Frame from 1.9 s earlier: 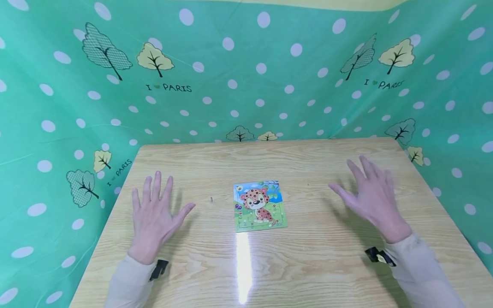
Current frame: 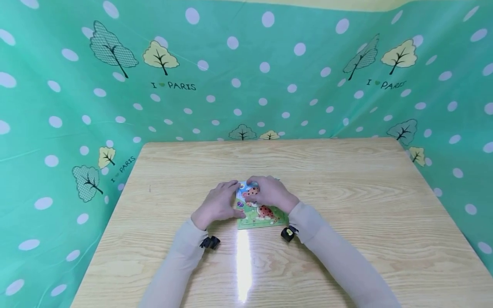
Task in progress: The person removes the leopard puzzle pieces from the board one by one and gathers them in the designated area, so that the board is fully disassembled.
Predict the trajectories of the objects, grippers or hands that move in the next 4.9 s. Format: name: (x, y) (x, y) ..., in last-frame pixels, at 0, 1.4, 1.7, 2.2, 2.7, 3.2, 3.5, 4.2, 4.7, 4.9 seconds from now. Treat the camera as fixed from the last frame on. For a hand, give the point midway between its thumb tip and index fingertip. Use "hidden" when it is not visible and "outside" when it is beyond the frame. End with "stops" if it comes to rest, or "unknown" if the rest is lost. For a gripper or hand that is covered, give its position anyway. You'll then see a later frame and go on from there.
puzzle corner piece with sun and leopard ear: (246, 189) (246, 192) (248, 190) (245, 190) (248, 187) (262, 185) (270, 183) (285, 181) (300, 179) (306, 177)
right hand: (242, 191) (243, 196) (244, 193) (246, 187) (251, 182) (264, 179) (273, 178) (288, 175) (304, 172) (309, 172)

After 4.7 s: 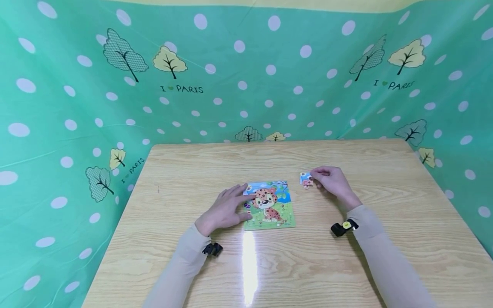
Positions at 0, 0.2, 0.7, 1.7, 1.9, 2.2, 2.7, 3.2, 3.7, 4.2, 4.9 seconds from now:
puzzle corner piece with sun and leopard ear: (307, 180) (312, 178) (322, 177) stops
right hand: (310, 173) (315, 173) (326, 172) (324, 171) (316, 173) (295, 179) (265, 192) (255, 195) (253, 196) (253, 201) (252, 196)

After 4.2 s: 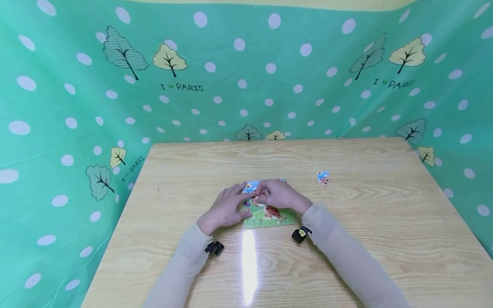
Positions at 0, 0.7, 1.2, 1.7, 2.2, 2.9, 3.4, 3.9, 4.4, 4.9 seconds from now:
right hand: (253, 200) (252, 194) (252, 195) (254, 195) (252, 195) (250, 197) (253, 195) (256, 187) (261, 186) (264, 183)

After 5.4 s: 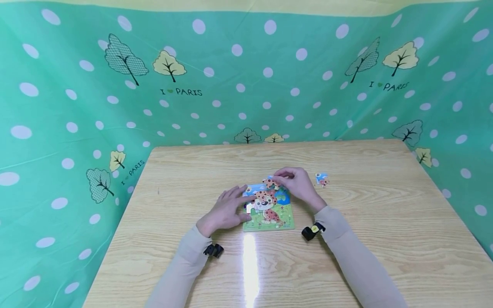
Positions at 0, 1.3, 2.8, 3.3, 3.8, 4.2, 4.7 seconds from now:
puzzle edge piece with spotted leopard forehead: (271, 183) (293, 181) (336, 180) (334, 181) (339, 181) stops
right hand: (271, 178) (295, 175) (342, 173) (336, 173) (301, 182) (278, 190) (270, 192)

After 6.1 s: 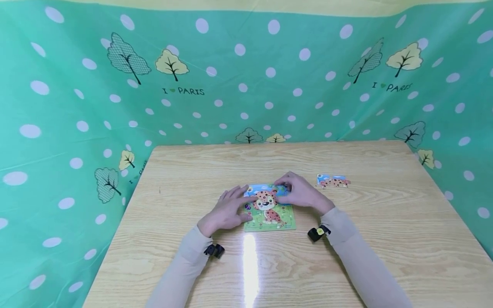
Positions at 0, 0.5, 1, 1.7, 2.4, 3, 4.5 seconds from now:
blue puzzle corner piece with leaves: (281, 191) (282, 191) (281, 191) (291, 188) (307, 186) (322, 183) (357, 183)
right hand: (272, 193) (275, 191) (279, 188) (291, 182) (306, 179) (324, 176) (362, 175)

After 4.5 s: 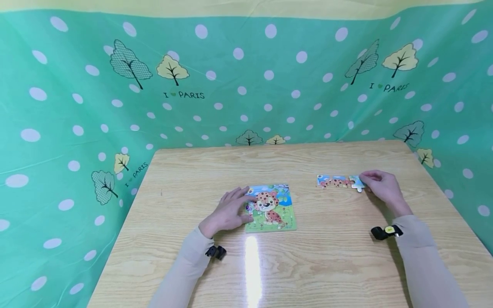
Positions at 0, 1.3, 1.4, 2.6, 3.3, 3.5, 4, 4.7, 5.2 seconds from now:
puzzle edge piece with purple flower and leopard cheek: (255, 207) (255, 207) (255, 207) (254, 207) (257, 202) (261, 200) (275, 198) (294, 196) (306, 194)
right hand: (361, 175) (305, 185) (299, 188) (256, 205) (259, 199) (263, 197) (276, 193) (296, 189) (309, 187)

